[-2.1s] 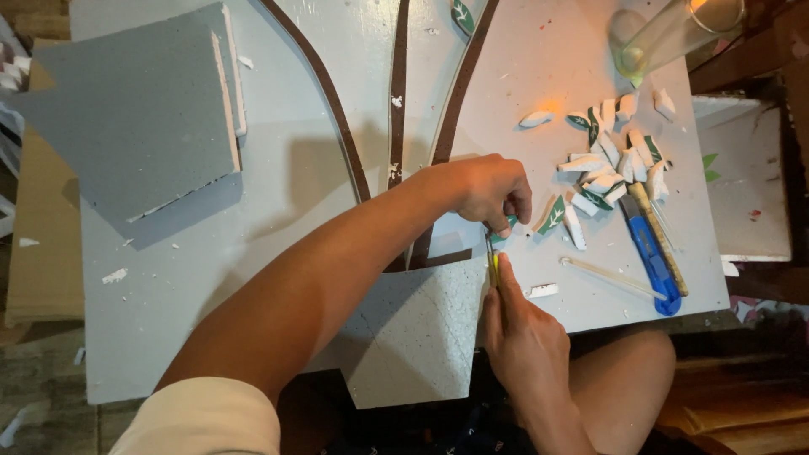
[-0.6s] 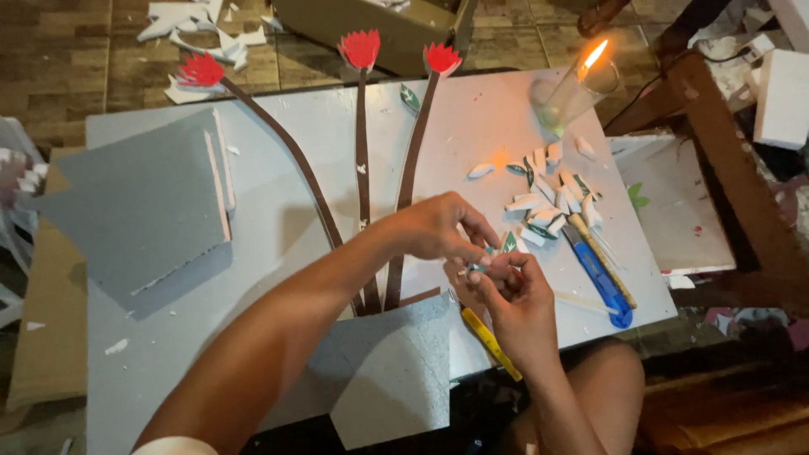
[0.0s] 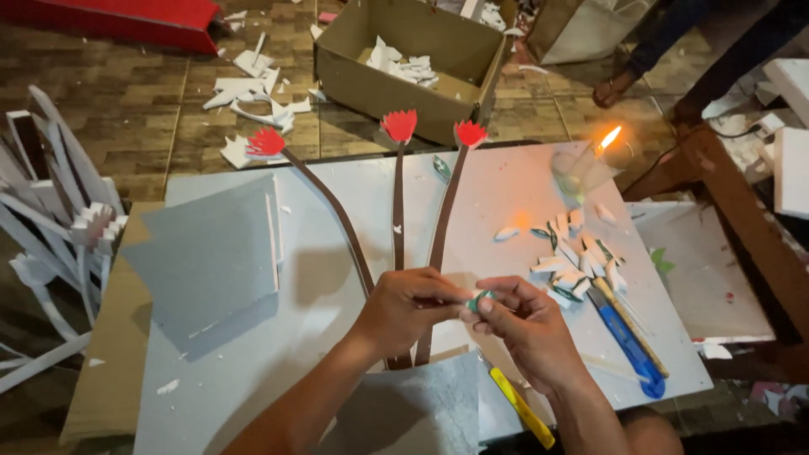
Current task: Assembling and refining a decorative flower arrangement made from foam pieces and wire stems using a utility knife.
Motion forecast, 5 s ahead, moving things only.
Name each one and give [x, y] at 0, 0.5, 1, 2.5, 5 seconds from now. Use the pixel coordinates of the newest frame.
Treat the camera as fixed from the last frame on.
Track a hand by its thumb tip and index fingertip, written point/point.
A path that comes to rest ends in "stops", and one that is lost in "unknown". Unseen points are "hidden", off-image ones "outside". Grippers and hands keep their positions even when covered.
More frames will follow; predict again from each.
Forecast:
green foam leaf: [479, 302] [470, 258] [473, 174] [470, 168] [463, 162]
left hand: [461, 315]/[470, 297] [368, 300]/[368, 293] [330, 326]/[328, 328] [439, 180]/[440, 154] unknown
right hand: [488, 302]/[479, 286] [475, 272]/[471, 251] [476, 183]/[475, 174] [471, 180]/[469, 163] unknown

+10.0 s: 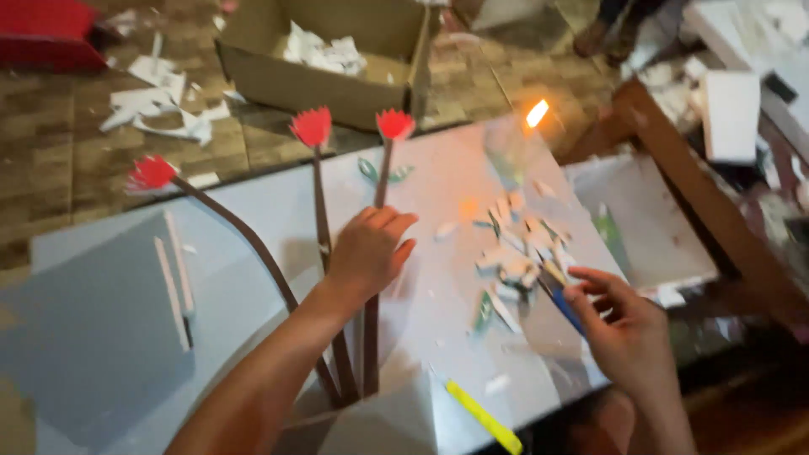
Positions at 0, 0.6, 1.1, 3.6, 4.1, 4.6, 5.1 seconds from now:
yellow utility knife: [482, 416] [482, 416] [514, 402] [458, 360] stops
green foam leaf: [483, 312] [483, 325] [439, 322] [295, 195] [285, 202] [296, 210] [356, 259]
left hand: [408, 247]/[414, 222] [479, 337]/[483, 310] [434, 329]/[419, 321] [286, 204]/[290, 188] [286, 210]/[278, 191] [323, 224]/[311, 191] [282, 311]/[273, 307]
right hand: [562, 303]/[563, 283] [474, 437]/[482, 409] [507, 411]/[514, 402] unknown

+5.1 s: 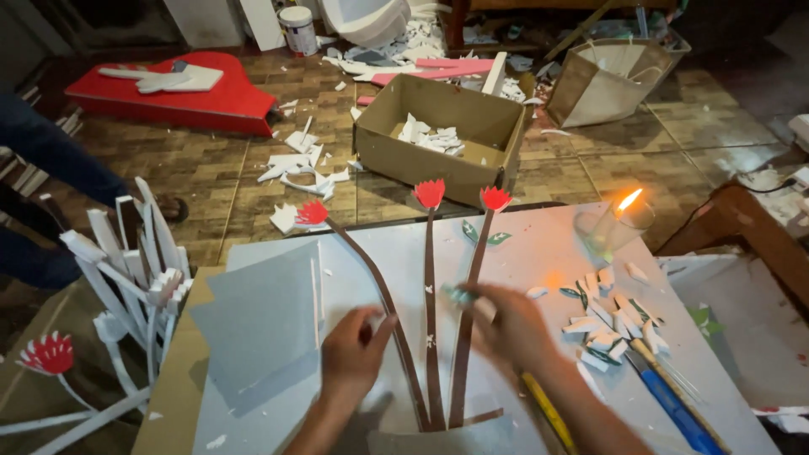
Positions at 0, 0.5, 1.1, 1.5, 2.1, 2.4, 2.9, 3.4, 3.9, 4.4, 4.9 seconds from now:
yellow utility knife: [545, 406] [545, 406] [545, 406] [545, 406] [545, 406] [533, 389] [552, 384] [579, 413] [532, 398] [524, 397] [518, 394]
green foam leaf: [458, 296] [442, 255] [443, 251] [441, 251] [443, 249] [443, 249] [451, 237] [526, 360] [521, 362] stops
left hand: [394, 327]/[385, 323] [370, 346]/[367, 352] [372, 345]/[367, 350] [368, 347]/[365, 353] [390, 298]/[389, 300] [423, 256]/[424, 258] [439, 249]/[451, 234] [531, 356]/[526, 344] [530, 370]/[526, 354] [524, 367]/[519, 351] [524, 366]/[521, 348]
right hand: [469, 312]/[460, 290] [456, 257]/[445, 248] [456, 261]/[443, 240] [468, 260]/[445, 235] [535, 421]/[543, 404] [534, 418]/[541, 398] [544, 421]/[551, 395] [572, 437]/[573, 407] [540, 441]/[543, 400] [532, 432]/[534, 393] [531, 433]/[531, 391]

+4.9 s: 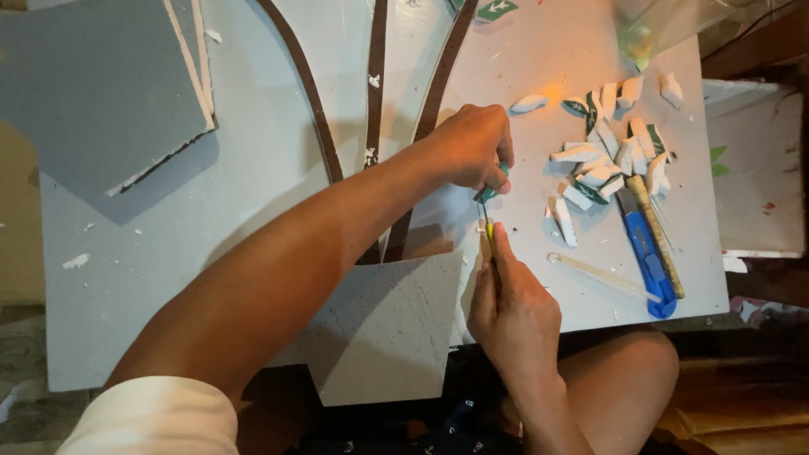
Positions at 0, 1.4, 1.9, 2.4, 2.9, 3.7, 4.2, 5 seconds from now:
yellow utility knife: [489, 233] [487, 231] [484, 222] [483, 233] [512, 280] stops
green foam leaf: [493, 185] [491, 186] [490, 186] [490, 185] [508, 185] [438, 8] [426, 10] [423, 5]
left hand: [499, 194]/[501, 171] [498, 190]/[499, 169] [496, 191]/[500, 168] [494, 190]/[497, 170] [511, 183]/[524, 161] [263, 157]/[262, 142] [269, 164]/[271, 147] [271, 169]/[274, 153]
right hand: [488, 271]/[502, 226] [487, 271]/[499, 224] [484, 264]/[496, 216] [490, 277]/[496, 232] [531, 245]/[541, 215] [458, 24]/outside [441, 30]/[435, 4] [433, 30]/outside

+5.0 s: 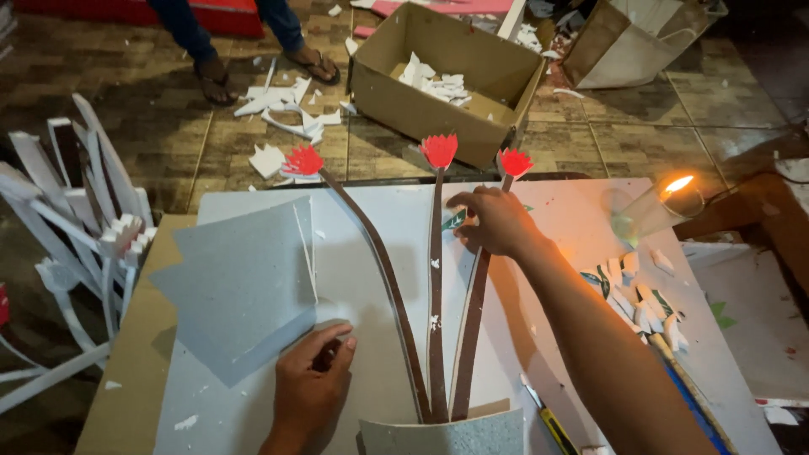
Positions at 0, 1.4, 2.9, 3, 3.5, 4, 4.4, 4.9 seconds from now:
yellow utility knife: [554, 426] [554, 426] [554, 426] [554, 426] [554, 426] [546, 428] [557, 426] outside
green foam leaf: [454, 220] [454, 215] [454, 215] [454, 215] [449, 211] [445, 207] [455, 207] [540, 322]
left hand: [353, 349]/[354, 335] [349, 350]/[350, 342] [447, 235]/[428, 203] [446, 238]/[433, 204] [444, 217]/[439, 219] [435, 214]/[445, 205] [446, 221]/[465, 199] [551, 333]/[546, 314]
right hand: [462, 234]/[453, 207] [551, 316]/[552, 276] [783, 416]/[773, 409] [777, 414]/[770, 410] [646, 433]/[646, 420] outside/[557, 435] outside/[564, 432] outside/[600, 442]

